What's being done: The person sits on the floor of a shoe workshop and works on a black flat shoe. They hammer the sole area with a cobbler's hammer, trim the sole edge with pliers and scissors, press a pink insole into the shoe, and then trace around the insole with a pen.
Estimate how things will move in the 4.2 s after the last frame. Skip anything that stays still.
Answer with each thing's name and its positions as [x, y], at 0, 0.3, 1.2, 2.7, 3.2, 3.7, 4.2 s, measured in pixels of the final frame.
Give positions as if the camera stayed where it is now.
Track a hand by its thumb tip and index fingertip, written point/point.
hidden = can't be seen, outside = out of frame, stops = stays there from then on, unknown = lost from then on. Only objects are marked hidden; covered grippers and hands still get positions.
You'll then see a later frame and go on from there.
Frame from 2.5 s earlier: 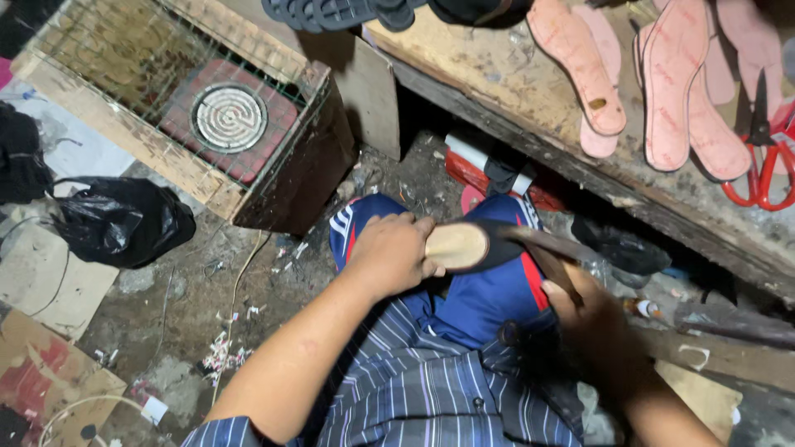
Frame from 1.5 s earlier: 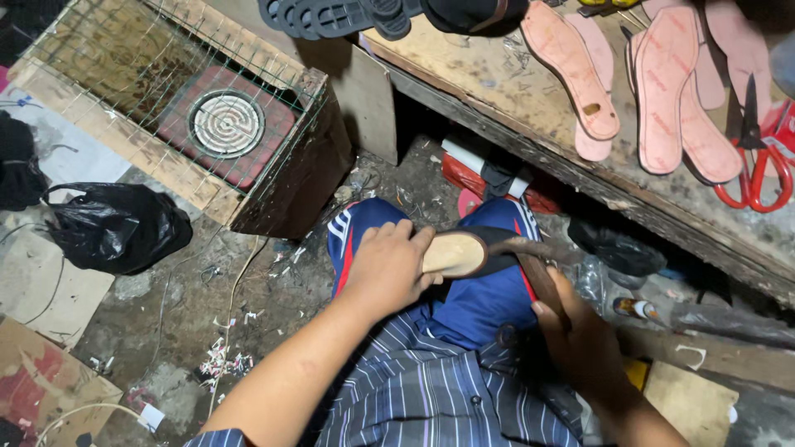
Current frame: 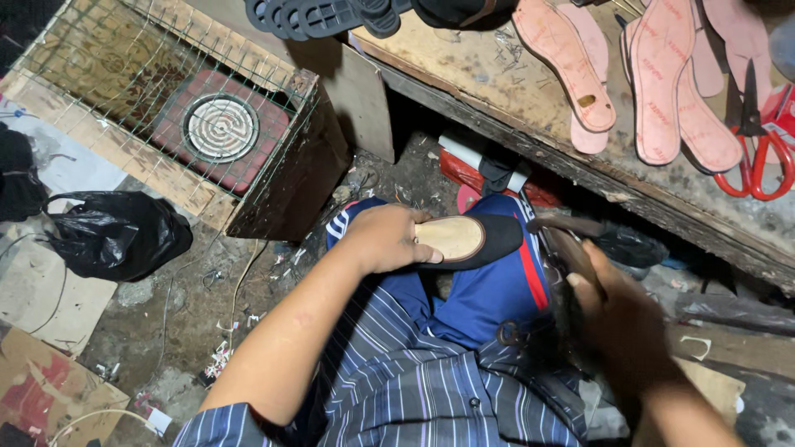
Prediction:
black flat shoe on a wooden last: [452, 241] [453, 239] [466, 248] [379, 267] [385, 275] [361, 270] [379, 278]
cobbler's hammer: [571, 261] [576, 269] [610, 256] [509, 313] [476, 304] [487, 293] [493, 269]
left hand: [435, 263]/[428, 222] [444, 238]/[420, 212] [448, 292]/[437, 222] [419, 299]/[382, 235] [425, 308]/[392, 244] [402, 289]/[356, 237] [418, 317]/[374, 225]
right hand: [577, 285]/[589, 250] [567, 287]/[580, 253] [599, 285]/[613, 247] [526, 327]/[533, 273] [538, 331]/[526, 280] [515, 319]/[514, 267] [521, 302]/[523, 244]

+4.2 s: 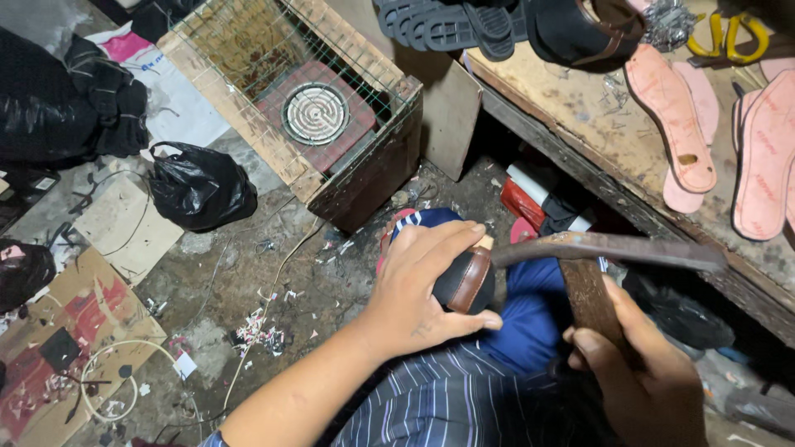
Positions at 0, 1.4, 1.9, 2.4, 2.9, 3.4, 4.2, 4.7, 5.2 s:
black flat shoe on a wooden last: [465, 281] [396, 219] [383, 218] [391, 220] [518, 259] [393, 232] [440, 244] [449, 250] [408, 234]
cobbler's hammer: [591, 298] [717, 256] [751, 191] stops
grey-handled pincer pliers: [577, 400] [577, 400] [577, 400] [577, 400] [577, 400] [569, 387] [462, 321] [479, 336] [461, 318]
left hand: [491, 327]/[474, 231] [402, 191]/[348, 150] [385, 203]/[327, 155] [394, 215]/[338, 148] [452, 301]/[449, 241] [380, 204]/[374, 169] [418, 227]/[468, 215] [452, 248]/[475, 232] [391, 184]/[423, 179]
right hand: [587, 343]/[600, 286] [702, 285]/[740, 258] [716, 259]/[733, 246] [576, 319]/[576, 294] [558, 268]/[572, 243] [569, 396]/[579, 374] [459, 319]/[429, 297] [465, 313]/[442, 310] [442, 308]/[435, 312]

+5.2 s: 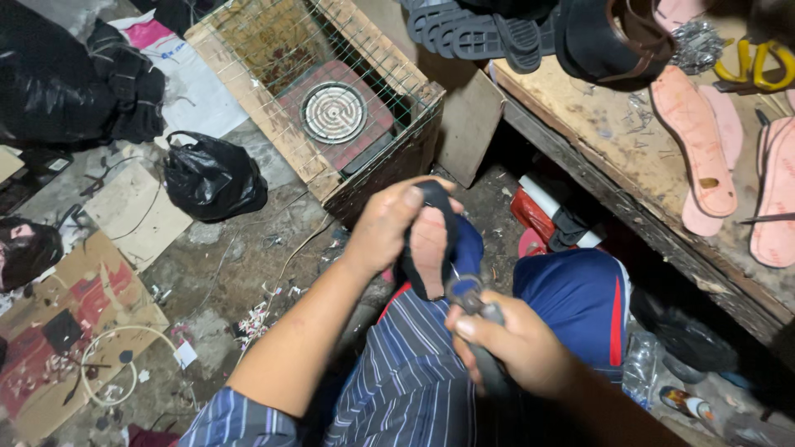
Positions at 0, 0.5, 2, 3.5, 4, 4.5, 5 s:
black flat shoe on a wooden last: [430, 242] [439, 226] [431, 273] [431, 251] [428, 250] [430, 243] [489, 251]
grey-handled pincer pliers: [479, 329] [655, 148] [656, 167] stops
stack of black shoe uppers with brown trim: [614, 40] [614, 40] [614, 40] outside outside [656, 11] [656, 11]
black and brown leather strap: hidden hidden hidden outside outside outside [458, 218]
left hand: [418, 191]/[448, 188] [424, 218]/[412, 174] [407, 240]/[414, 252] [427, 253]/[411, 234] [428, 252]/[412, 236] [433, 254]/[410, 227] [480, 238]/[496, 233]
right hand: [460, 318]/[452, 321] [635, 169]/[663, 141] [600, 298]/[619, 273] [712, 56]/[749, 26] [642, 55]/[661, 20] [600, 47]/[613, 22] [524, 291]/[526, 272]

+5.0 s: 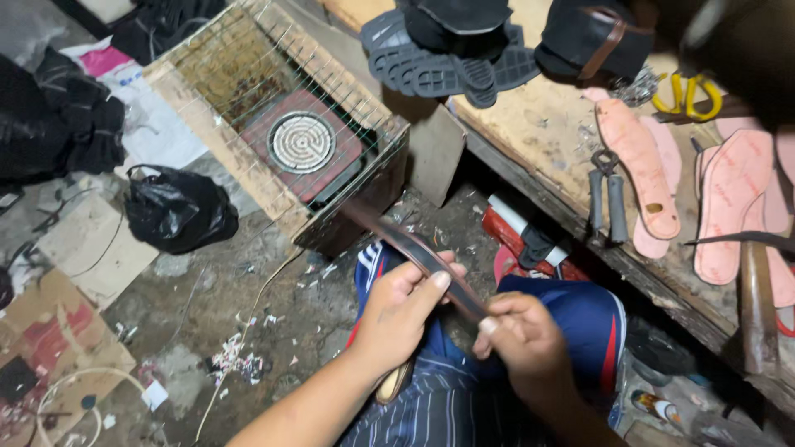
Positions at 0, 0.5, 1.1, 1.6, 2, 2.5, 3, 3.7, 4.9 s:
black and brown leather strap: [422, 258] [510, 324] [421, 321] [459, 325] [470, 340] [464, 346] [441, 292] [376, 276] [363, 279]
red-handled scissors: [785, 320] [785, 320] outside [785, 287] [530, 361] [524, 357] [524, 336] [500, 343] outside
left hand: [443, 279]/[460, 272] [437, 346]/[434, 356] [386, 325]/[380, 311] [443, 289]/[446, 300] [473, 307]/[482, 310] [473, 319]/[481, 326] [396, 240]/[410, 247] [446, 271]/[448, 265] [422, 292]/[433, 285]
right hand: [491, 324]/[493, 304] [550, 306]/[538, 293] [781, 299]/outside [734, 326]/[732, 310] [525, 363]/[507, 351] [515, 379]/[504, 354] [505, 358]/[508, 328] [486, 359]/[477, 328] [777, 307]/[794, 305]

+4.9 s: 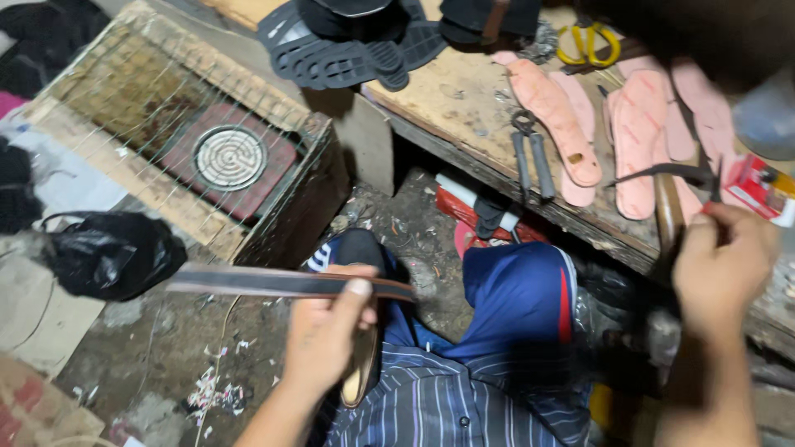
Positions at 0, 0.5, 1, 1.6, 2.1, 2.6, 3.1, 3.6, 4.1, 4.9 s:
black flat shoe on a wooden last: [360, 320] [360, 320] [360, 320] [417, 298] [420, 308] [447, 305] [440, 288] [428, 296] [435, 297] [438, 288]
black and brown leather strap: [296, 284] [369, 279] [357, 298] [407, 312] [417, 326] [440, 328] [418, 302] [425, 313] [421, 312] [428, 268]
red-handled scissors: [713, 205] hidden hidden hidden [709, 226] stops
left hand: [362, 284]/[374, 274] [307, 256]/[315, 252] [329, 316]/[329, 317] [364, 306]/[365, 300] [380, 311]/[408, 292] [406, 310]/[414, 272] [440, 318]/[421, 254] [437, 326]/[407, 257] [435, 323]/[423, 265] [437, 317]/[426, 260]
right hand: [692, 226]/[705, 221] [462, 302]/[450, 295] [399, 312]/[385, 314] [456, 314]/[436, 307] [456, 321]/[438, 309] [479, 313]/[472, 286] [480, 298]/[476, 289] [445, 274]/[438, 264] [468, 259]/[456, 234] [460, 267]/[447, 255]

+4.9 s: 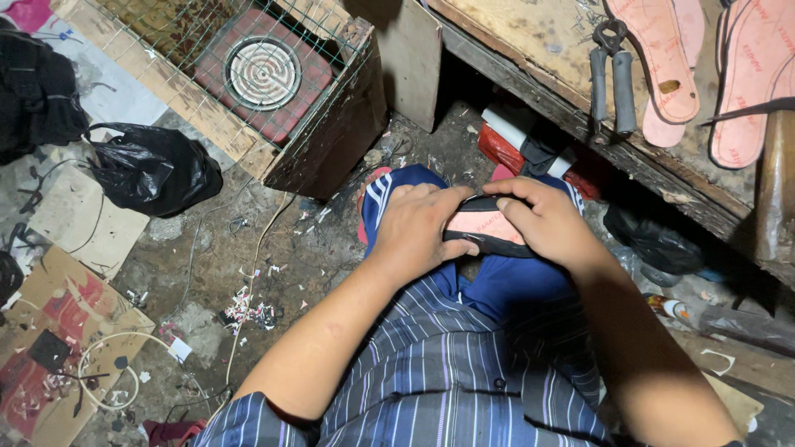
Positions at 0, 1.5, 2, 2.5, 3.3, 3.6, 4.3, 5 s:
black flat shoe on a wooden last: [478, 226] [386, 243] [383, 235] [394, 230] [393, 230] [375, 228] [331, 202] [336, 216]
black and brown leather strap: [470, 202] [583, 263] stops
shoe sole with pink and brown sides: [655, 47] [655, 47] [655, 47] [647, 35] [619, 41] stops
pink notched insole template: [688, 52] [688, 52] [688, 52] [688, 52] [688, 52] [668, 57] [403, 178] [373, 219]
left hand: [474, 255]/[468, 193] [330, 226]/[389, 209] [362, 215]/[397, 203] [373, 209]/[408, 199] [376, 213]/[407, 201] [373, 220]/[380, 188] [276, 174]/[287, 141] [328, 204]/[319, 167]
right hand: [504, 206]/[491, 193] [658, 256]/[660, 250] [662, 223]/[687, 208] [657, 120]/[700, 102] [640, 131]/[648, 113] [637, 144]/[667, 125] [474, 241]/[458, 231] [454, 249]/[442, 241]

